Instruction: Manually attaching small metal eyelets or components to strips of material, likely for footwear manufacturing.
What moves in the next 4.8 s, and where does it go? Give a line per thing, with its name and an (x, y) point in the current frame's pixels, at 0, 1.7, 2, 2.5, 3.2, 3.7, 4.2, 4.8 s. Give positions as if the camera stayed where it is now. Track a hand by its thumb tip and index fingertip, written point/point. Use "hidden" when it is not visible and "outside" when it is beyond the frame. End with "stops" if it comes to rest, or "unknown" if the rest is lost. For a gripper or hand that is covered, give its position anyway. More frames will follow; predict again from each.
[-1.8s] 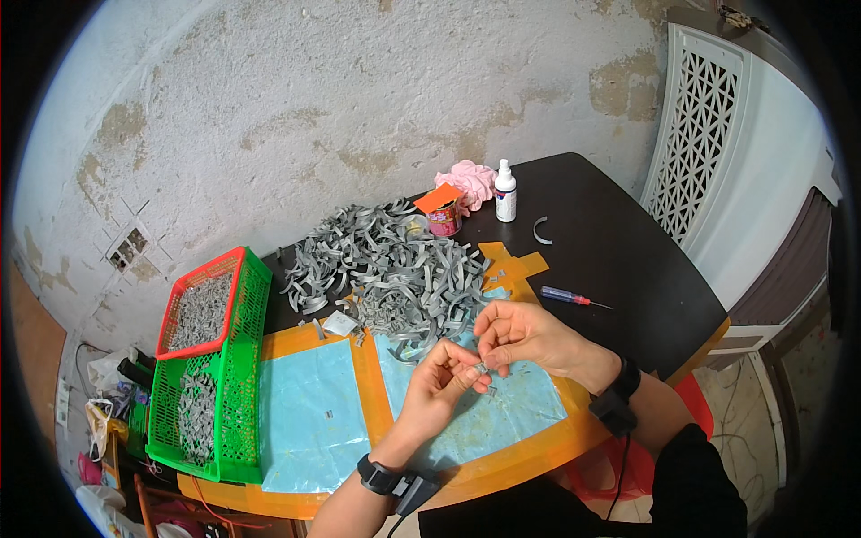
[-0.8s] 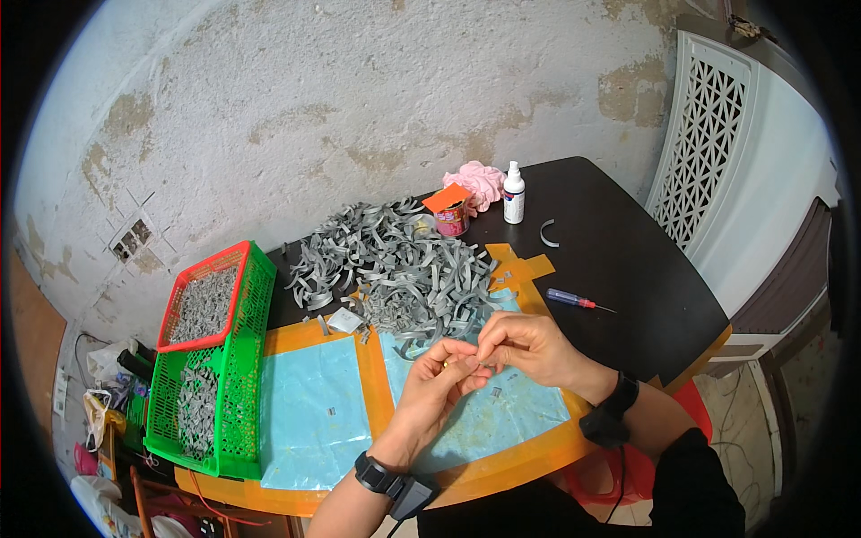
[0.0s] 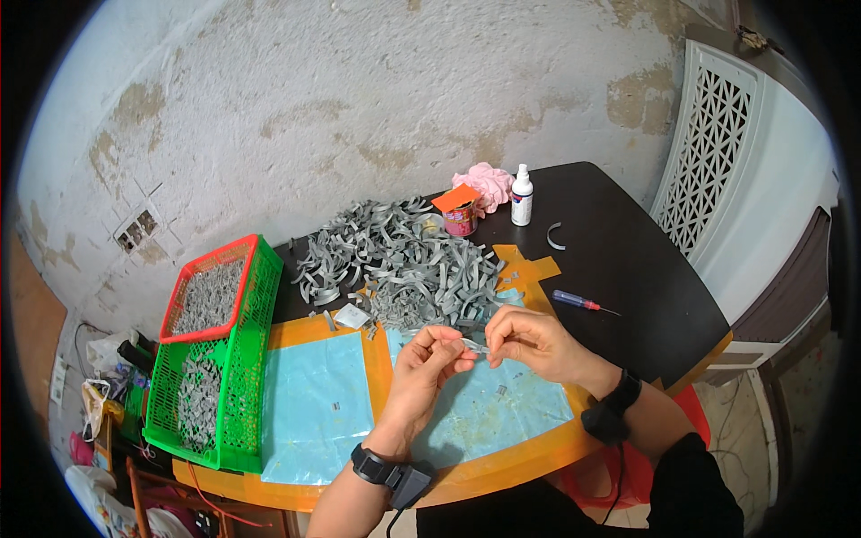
gray strip with small metal buckle: (476, 347) (496, 372) (486, 368) (483, 363) (489, 359) (486, 364) (488, 358) (485, 357)
left hand: (458, 341)/(461, 335) (494, 382)/(489, 366) (490, 378)/(489, 360) (491, 373)/(479, 356) (488, 367)/(486, 355) (493, 373)/(488, 356) (489, 369)/(484, 352) (493, 371)/(484, 350)
right hand: (501, 349)/(499, 349) (512, 372)/(514, 362) (505, 371)/(504, 364) (499, 366)/(496, 360) (497, 357)/(496, 339) (499, 360)/(510, 342) (502, 354)/(496, 333) (499, 355)/(497, 335)

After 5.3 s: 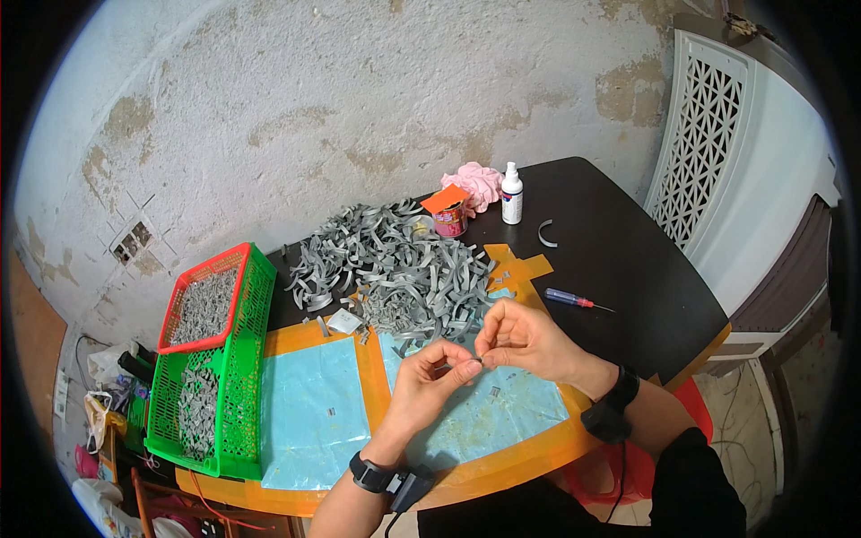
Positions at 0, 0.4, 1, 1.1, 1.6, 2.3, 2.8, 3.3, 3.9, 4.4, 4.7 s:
curved gray strip: hidden hidden hidden hidden hidden hidden (466, 333) (475, 329) (479, 321) (489, 344) (503, 313)
small metal buckle: (495, 391) (495, 391) (495, 391) (495, 391) (495, 391) (495, 391) (495, 391) (488, 374) (479, 350) (479, 353) (467, 347)
left hand: (479, 366)/(472, 361) (476, 363)/(472, 365) (488, 366)/(483, 368) (489, 364)/(483, 368) (486, 368)/(480, 370) (218, 344)/(217, 347) (403, 390)/(394, 367) (498, 401)/(493, 392) (478, 356)/(477, 348) (476, 356)/(477, 352) (464, 351)/(466, 338)
right hand: (488, 360)/(493, 339) (482, 380)/(484, 360) (485, 371)/(499, 362) (489, 369)/(501, 361) (487, 370)/(501, 362) (478, 346)/(467, 329) (478, 335)/(478, 332) (488, 336)/(482, 329) (493, 331)/(481, 317) (504, 315)/(491, 318) (514, 300)/(501, 303)

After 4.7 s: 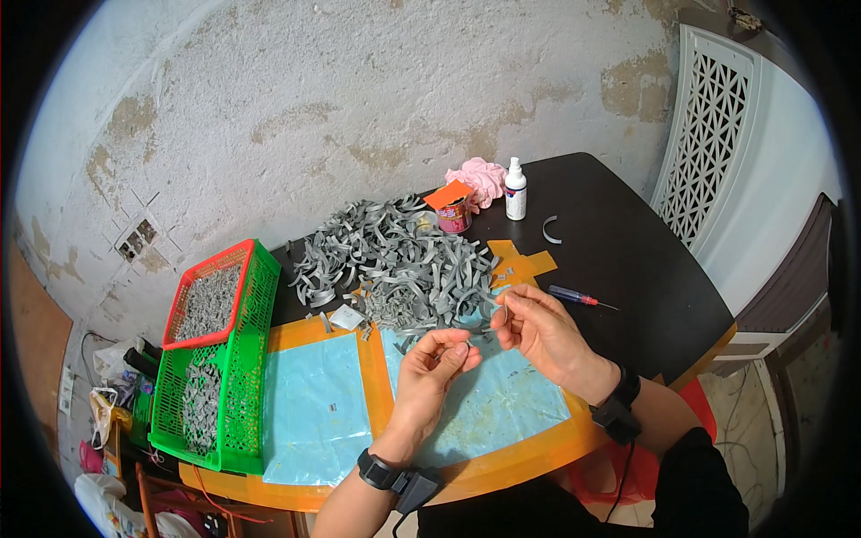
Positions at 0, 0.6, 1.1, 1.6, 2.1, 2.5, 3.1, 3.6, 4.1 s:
curved gray strip: (504, 311) (480, 335) (474, 344) (479, 349) (486, 359) (490, 368) (489, 358) stops
left hand: (465, 348)/(468, 335) (466, 348)/(467, 333) (474, 355)/(472, 336) (477, 358)/(474, 338) (487, 370)/(487, 351) (486, 376)/(490, 365) (469, 355)/(466, 338) (476, 361)/(476, 344) (475, 361)/(470, 350)
right hand: (516, 297)/(502, 301) (492, 333)/(478, 331) (490, 345)/(483, 343) (495, 347)/(488, 346) (496, 356)/(493, 342) (496, 366)/(493, 347) (503, 366)/(483, 353) (503, 368)/(493, 370) (494, 354)/(493, 355)

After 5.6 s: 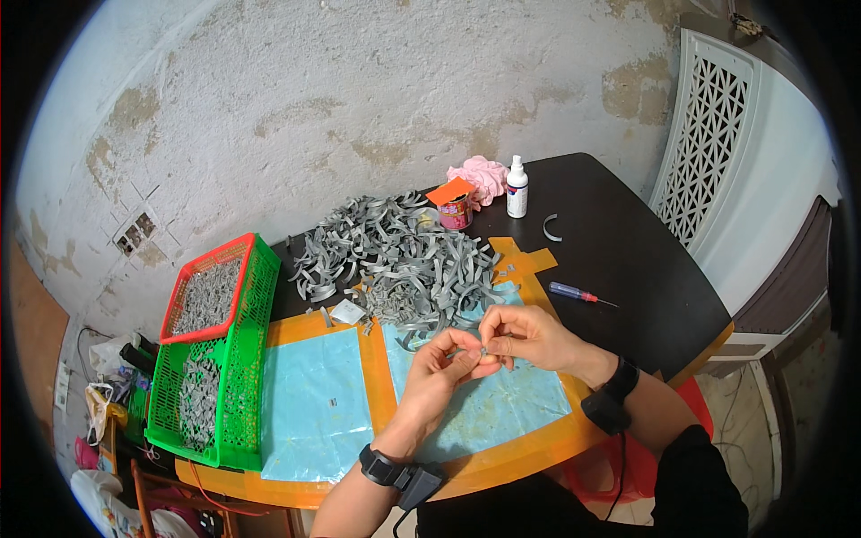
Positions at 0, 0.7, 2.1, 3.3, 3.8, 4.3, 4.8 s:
left hand: (479, 349)/(481, 347) (481, 352)/(477, 345) (471, 347)/(465, 337) (469, 349)/(467, 342) stops

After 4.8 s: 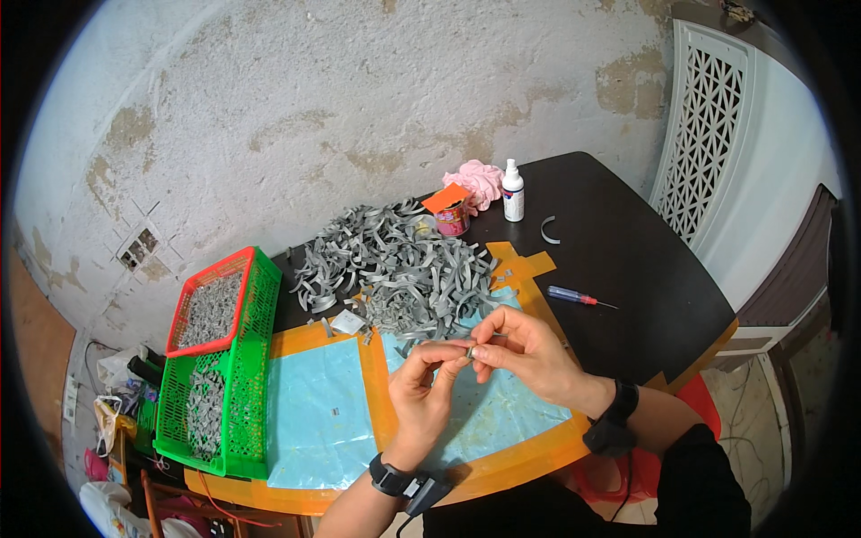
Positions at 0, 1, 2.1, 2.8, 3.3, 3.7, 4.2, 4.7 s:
left hand: (465, 357)/(463, 354) (467, 363)/(464, 358) (477, 370)/(454, 354) (480, 368)/(463, 349) stops
right hand: (482, 351)/(482, 344) (486, 353)/(484, 343) (490, 356)/(479, 350) (489, 349)/(486, 337) (491, 350)/(490, 336) (495, 349)/(500, 336) (491, 353)/(502, 337) (490, 354)/(493, 335)

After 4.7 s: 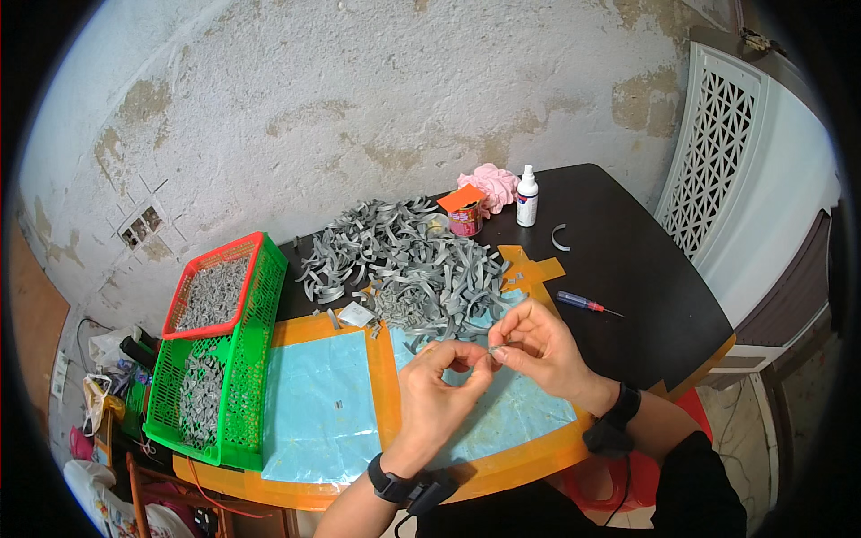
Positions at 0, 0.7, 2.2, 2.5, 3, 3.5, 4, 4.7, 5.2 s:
right hand: (504, 351)/(508, 332) (508, 352)/(516, 331) (503, 357)/(507, 342) (505, 355)/(505, 332) (503, 361)/(503, 339) (501, 360)/(501, 344) (504, 355)/(519, 340) (500, 363)/(494, 352) (503, 355)/(499, 346)

